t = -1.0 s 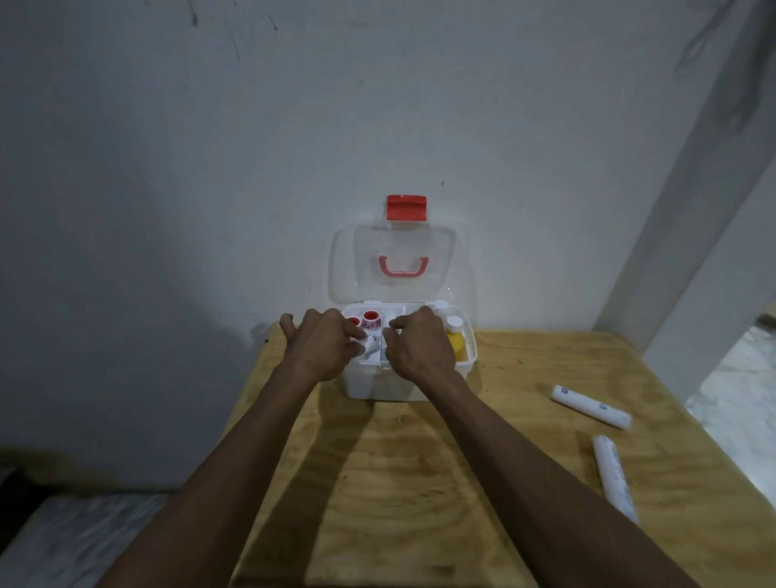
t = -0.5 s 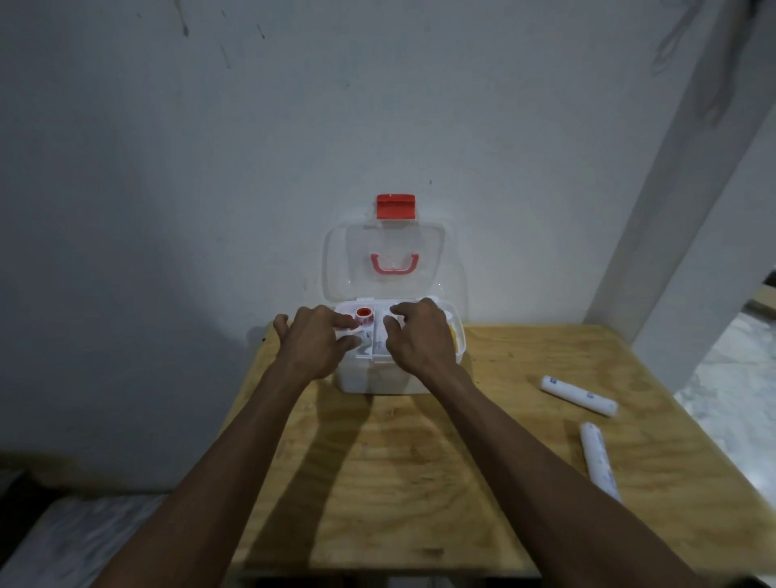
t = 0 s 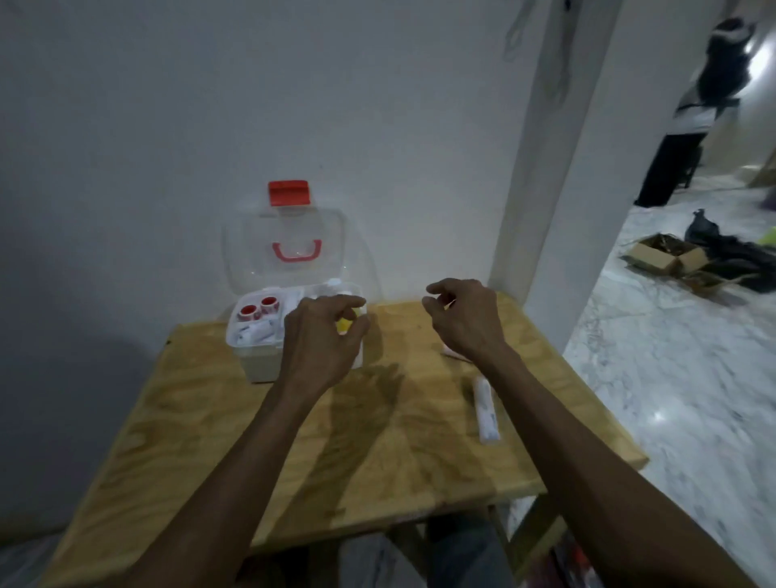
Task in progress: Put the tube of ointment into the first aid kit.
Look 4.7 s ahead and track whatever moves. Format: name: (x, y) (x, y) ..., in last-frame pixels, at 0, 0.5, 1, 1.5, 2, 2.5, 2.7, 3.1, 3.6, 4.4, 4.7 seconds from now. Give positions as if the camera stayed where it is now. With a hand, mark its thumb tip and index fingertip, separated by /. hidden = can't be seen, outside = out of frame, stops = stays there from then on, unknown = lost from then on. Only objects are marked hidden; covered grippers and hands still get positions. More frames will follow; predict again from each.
white ointment tube: (453, 352) (453, 352) (459, 344) (466, 341) (424, 316) (356, 292) (351, 295) (350, 306) (351, 319) stops
white ointment tube: (486, 409) (486, 409) (473, 413) (437, 377) (374, 336) (321, 297) (327, 300) (336, 308) (338, 322) stops
left hand: (370, 313)/(364, 300) (495, 380)/(475, 365) (483, 378)/(473, 374) (442, 355)/(439, 344) (374, 317)/(370, 299) (321, 273)/(316, 262) (329, 276)/(325, 268) (337, 299)/(331, 291) (334, 310)/(332, 307) (325, 299)/(313, 285) (280, 267)/(264, 250)
right hand: (427, 298)/(429, 291) (459, 348)/(461, 331) (449, 346)/(446, 331) (453, 322)/(455, 307) (426, 292)/(431, 277) (355, 272)/(359, 260) (348, 276)/(353, 264) (345, 301)/(348, 289) (348, 312)/(352, 307) (350, 292)/(357, 278) (346, 255)/(354, 243)

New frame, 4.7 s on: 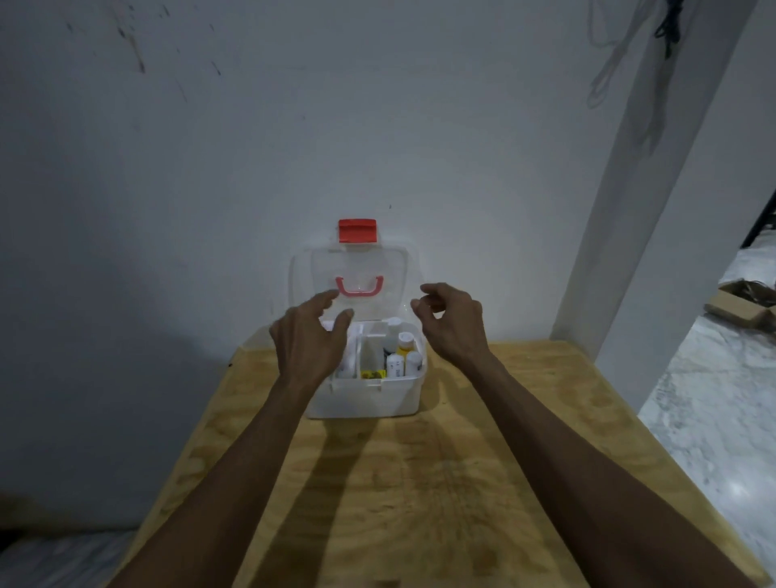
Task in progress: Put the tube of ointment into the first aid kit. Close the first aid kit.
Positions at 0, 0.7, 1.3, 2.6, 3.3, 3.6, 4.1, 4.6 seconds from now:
first aid kit with clear lid and red latch: (361, 344) (359, 343) (359, 358) (359, 373) (359, 371) (359, 372) (359, 372) (357, 365)
left hand: (351, 308)/(335, 290) (304, 254)/(287, 255) (300, 278)/(302, 306) (341, 337)/(313, 324) (352, 369)/(314, 328) (355, 378)/(315, 329) (348, 380)/(316, 332) (345, 371)/(315, 324)
right hand: (416, 300)/(423, 287) (411, 255)/(426, 245) (420, 284)/(408, 298) (376, 339)/(400, 323) (370, 369)/(397, 326) (368, 372)/(396, 328) (370, 376)/(395, 334) (368, 368)/(395, 324)

